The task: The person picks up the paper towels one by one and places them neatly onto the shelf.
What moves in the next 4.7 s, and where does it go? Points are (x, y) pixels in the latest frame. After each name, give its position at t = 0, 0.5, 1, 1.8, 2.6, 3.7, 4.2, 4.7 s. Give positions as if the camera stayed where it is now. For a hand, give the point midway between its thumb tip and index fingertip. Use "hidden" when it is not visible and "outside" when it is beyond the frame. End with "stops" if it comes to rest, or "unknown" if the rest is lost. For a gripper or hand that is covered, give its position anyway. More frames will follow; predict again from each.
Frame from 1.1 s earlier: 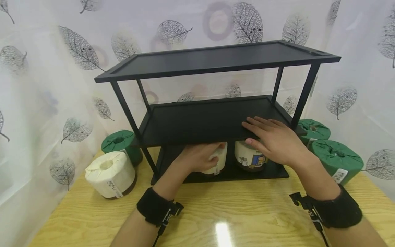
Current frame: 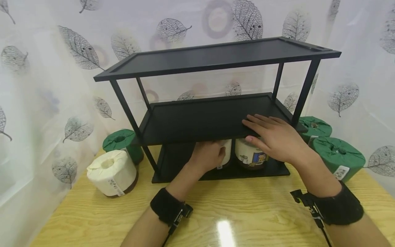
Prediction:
left hand: (224, 142) (225, 144) (223, 148) (229, 143) (227, 141) (225, 148) (223, 149) (218, 153)

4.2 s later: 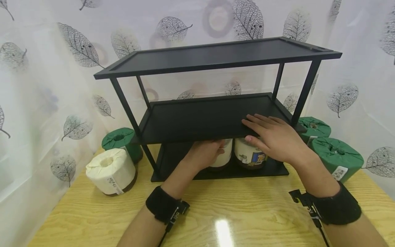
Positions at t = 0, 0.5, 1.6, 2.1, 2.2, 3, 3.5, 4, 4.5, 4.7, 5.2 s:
left hand: (223, 148) (218, 153) (212, 153) (228, 145) (226, 145) (225, 147) (222, 151) (225, 152) (223, 150) (223, 151) (219, 153)

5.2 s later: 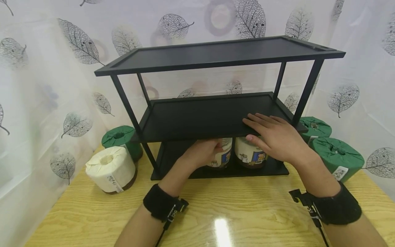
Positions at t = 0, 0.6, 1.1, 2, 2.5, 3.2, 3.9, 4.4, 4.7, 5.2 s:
left hand: (220, 152) (216, 152) (231, 143) (227, 145) (224, 149) (230, 157) (168, 139) (124, 135) (121, 138) (126, 152)

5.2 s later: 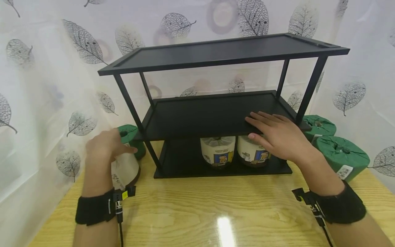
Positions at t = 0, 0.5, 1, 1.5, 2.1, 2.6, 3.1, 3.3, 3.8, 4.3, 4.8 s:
white wrapped paper roll: (121, 167) (121, 165) (124, 167) (134, 172) (164, 174) (173, 166) (179, 159) (176, 156) (178, 153) stops
left hand: (129, 150) (128, 153) (129, 150) (142, 157) (176, 165) (186, 158) (189, 150) (186, 145) (187, 147) (190, 140) (189, 139)

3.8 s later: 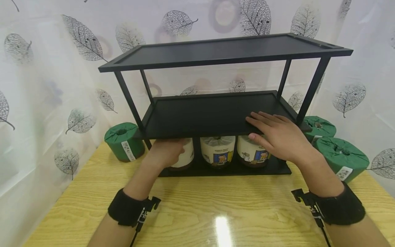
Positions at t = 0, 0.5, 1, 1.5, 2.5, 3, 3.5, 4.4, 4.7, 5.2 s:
left hand: (187, 146) (190, 139) (189, 139) (187, 141) (191, 138) (187, 138) (186, 140) (181, 143) (191, 151) (183, 127)

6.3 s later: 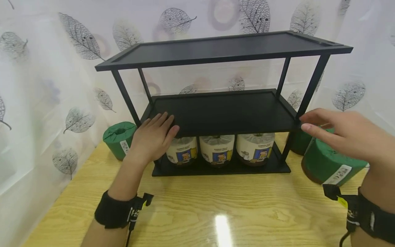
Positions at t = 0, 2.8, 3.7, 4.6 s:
green wrapped paper roll: (333, 158) hidden (318, 143) (291, 115)

